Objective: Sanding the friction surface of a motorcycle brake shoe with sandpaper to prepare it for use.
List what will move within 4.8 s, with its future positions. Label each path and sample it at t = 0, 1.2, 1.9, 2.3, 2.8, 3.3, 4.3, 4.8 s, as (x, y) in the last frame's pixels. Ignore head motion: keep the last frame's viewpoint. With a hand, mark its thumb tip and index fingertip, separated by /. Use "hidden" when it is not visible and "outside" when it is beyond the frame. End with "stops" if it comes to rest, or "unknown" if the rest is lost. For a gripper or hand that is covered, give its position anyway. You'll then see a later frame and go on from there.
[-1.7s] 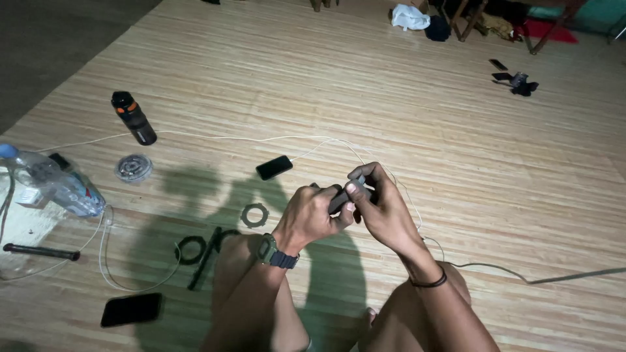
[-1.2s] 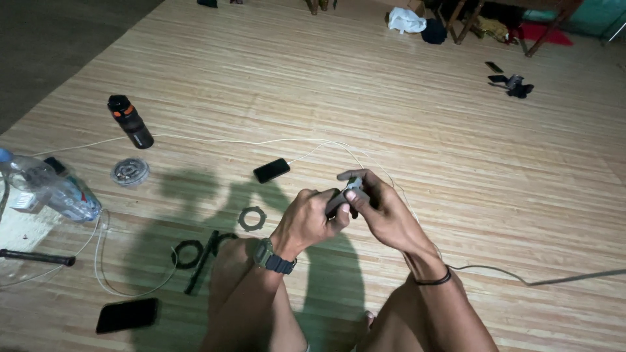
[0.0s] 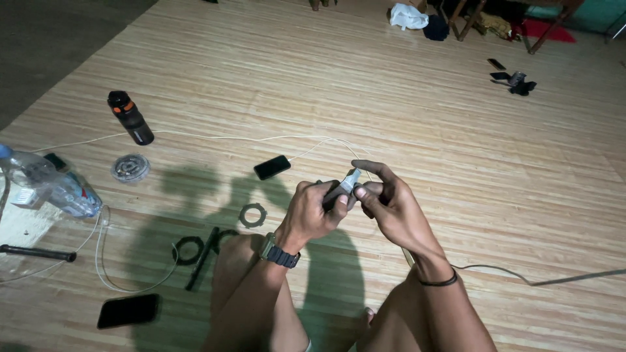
right hand: (360, 193)/(356, 164) (358, 187)/(349, 177) (353, 185)/(341, 181) (352, 184)/(344, 180) (352, 186)/(347, 186) (350, 183)/(344, 186) (374, 172)/(362, 161) (356, 190)/(341, 174)

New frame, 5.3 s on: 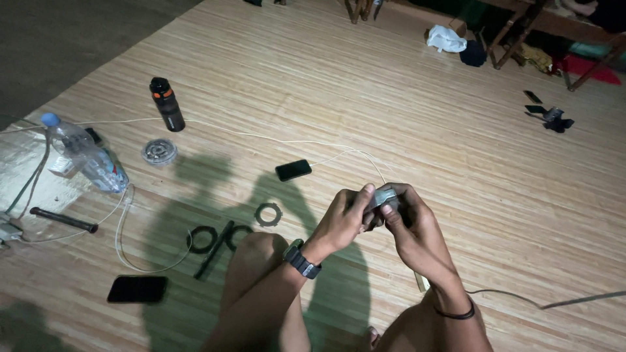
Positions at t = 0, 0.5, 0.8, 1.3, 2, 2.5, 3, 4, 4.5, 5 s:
curved gray metal brake shoe: (376, 200) (333, 192) (327, 199) (362, 201) (379, 205) (375, 205) (376, 204) (381, 218) (380, 225) (382, 226)
small dark piece of sandpaper: (389, 206) (394, 194) (388, 206) (398, 195) (407, 201) (404, 197) (398, 204) (402, 213) stops
left hand: (371, 187)/(362, 229) (308, 158)/(322, 175) (305, 159)/(316, 179) (337, 168)/(357, 176) (394, 211)/(380, 219) (388, 210)/(373, 216) (386, 208)/(378, 216) (389, 230)/(385, 221) (386, 229)/(373, 232) (385, 232)/(380, 232)
right hand: (381, 203)/(372, 187) (397, 193)/(393, 188) (372, 211)/(370, 184) (399, 197)/(384, 188) (415, 194)/(396, 183) (408, 198)/(392, 180) (400, 205)/(390, 187) (395, 212)/(392, 207) (391, 208)/(391, 212) (394, 211)/(395, 213)

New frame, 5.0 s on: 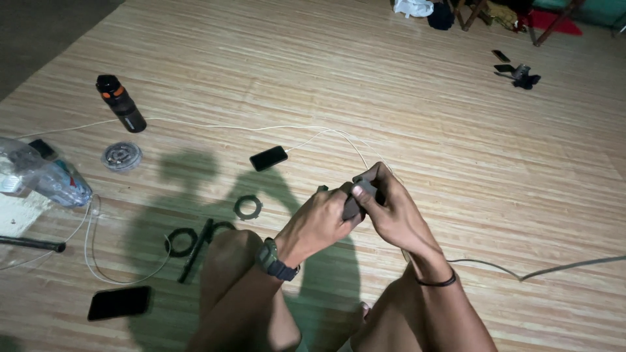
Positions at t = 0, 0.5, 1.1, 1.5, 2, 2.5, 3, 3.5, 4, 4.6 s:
curved gray metal brake shoe: (350, 205) (348, 205) (351, 207) (354, 200) (352, 201) (340, 191) (343, 191) (340, 184) (329, 177) (341, 180)
small dark piece of sandpaper: (365, 187) (368, 194) (366, 188) (366, 183) (373, 173) (367, 185) (358, 182) (367, 188) (387, 178) (370, 176)
left hand: (353, 211)/(349, 212) (361, 212)/(355, 207) (361, 212)/(354, 213) (358, 220)/(349, 218) (368, 209)/(354, 212) (355, 200)/(346, 200) (354, 194)/(346, 203) (345, 185)/(349, 190) (334, 178)/(336, 193) (343, 189)/(345, 187)
right hand: (358, 189)/(360, 190) (360, 195)/(363, 192) (360, 189)/(363, 191) (358, 183)/(365, 193) (379, 165)/(366, 179) (369, 184)/(369, 190) (354, 188)/(368, 198) (358, 198)/(371, 198) (393, 174)/(371, 169) (363, 175)/(364, 178)

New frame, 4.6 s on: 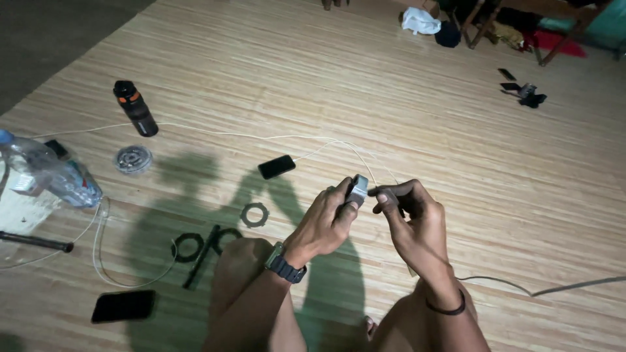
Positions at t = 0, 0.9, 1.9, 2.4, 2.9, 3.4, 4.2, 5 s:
curved gray metal brake shoe: (354, 197) (350, 192) (354, 197) (353, 196) (357, 198) (357, 195) (359, 197) (355, 211)
small dark piece of sandpaper: (384, 196) (386, 184) (365, 201) (363, 199) (366, 196) (365, 197) (367, 200) (402, 188)
left hand: (356, 206)/(358, 204) (356, 198)/(356, 200) (356, 211)/(351, 210) (354, 206)/(349, 210) (360, 212)/(356, 218) (361, 210)/(356, 220) (363, 210)/(362, 210) (356, 220)/(364, 212)
right hand: (377, 194)/(379, 197) (385, 188)/(380, 191) (362, 203)/(362, 203) (360, 200)/(357, 199) (362, 197)/(359, 194) (362, 198)/(359, 194) (363, 205)/(362, 204) (405, 191)/(401, 191)

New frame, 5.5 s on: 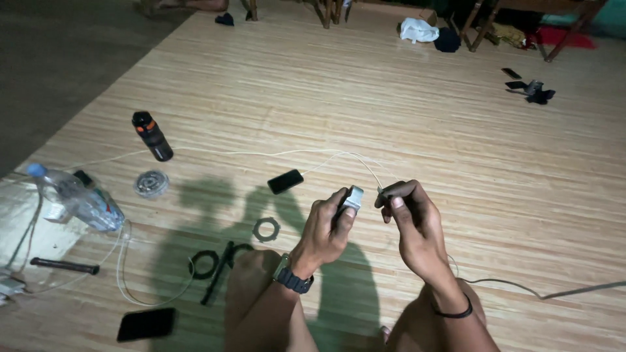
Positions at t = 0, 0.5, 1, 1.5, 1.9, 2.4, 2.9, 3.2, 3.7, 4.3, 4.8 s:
curved gray metal brake shoe: (348, 203) (351, 191) (350, 195) (347, 213) (346, 210) (357, 220) stops
small dark piece of sandpaper: (389, 198) (383, 190) (378, 193) (365, 204) (370, 200) (375, 209) (377, 220) (368, 220) (379, 225) (374, 222) (382, 206)
left hand: (351, 210)/(354, 216) (353, 197)/(362, 198) (350, 201)/(357, 208) (360, 218)/(353, 219) (361, 217)/(354, 218) (368, 215)/(364, 219) (371, 223)/(372, 218) (365, 224)/(369, 218) (371, 231)/(373, 220) (376, 231)/(379, 221) (373, 224)/(370, 223)
right hand: (395, 197)/(384, 199) (381, 198)/(382, 183) (379, 199)/(379, 193) (360, 210)/(360, 190) (378, 199)/(359, 192) (371, 213)/(369, 204) (362, 219)/(350, 193) (366, 221)/(360, 202) (369, 226)/(357, 202) (362, 227)/(358, 204) (383, 200)/(361, 202)

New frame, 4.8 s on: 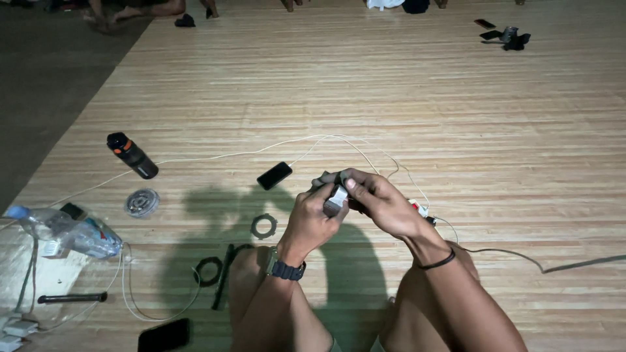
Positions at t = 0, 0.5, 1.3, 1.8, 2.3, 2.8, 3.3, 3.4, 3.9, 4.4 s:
curved gray metal brake shoe: (334, 202) (331, 204) (324, 198) (333, 201) (366, 200) (338, 181) (338, 188) stops
small dark piece of sandpaper: (347, 184) (346, 183) (371, 171) (375, 172) (376, 169) (370, 170) (350, 185) (345, 194) (351, 183) (347, 190)
left hand: (345, 203)/(342, 203) (349, 200)/(339, 209) (280, 172)/(305, 205) (290, 177)/(323, 176) (384, 226)/(363, 188) (328, 187)/(346, 209) (349, 198)/(337, 216) (347, 197)/(338, 218) (327, 183)/(339, 227) (323, 181)/(337, 225)
right hand: (346, 178)/(326, 185) (344, 180)/(329, 189) (369, 174)/(361, 159) (363, 174)/(358, 163) (368, 170)/(374, 179) (377, 168)/(368, 171) (358, 186)/(358, 185) (349, 197)/(353, 197) (350, 183)/(359, 192) (344, 190)/(363, 191)

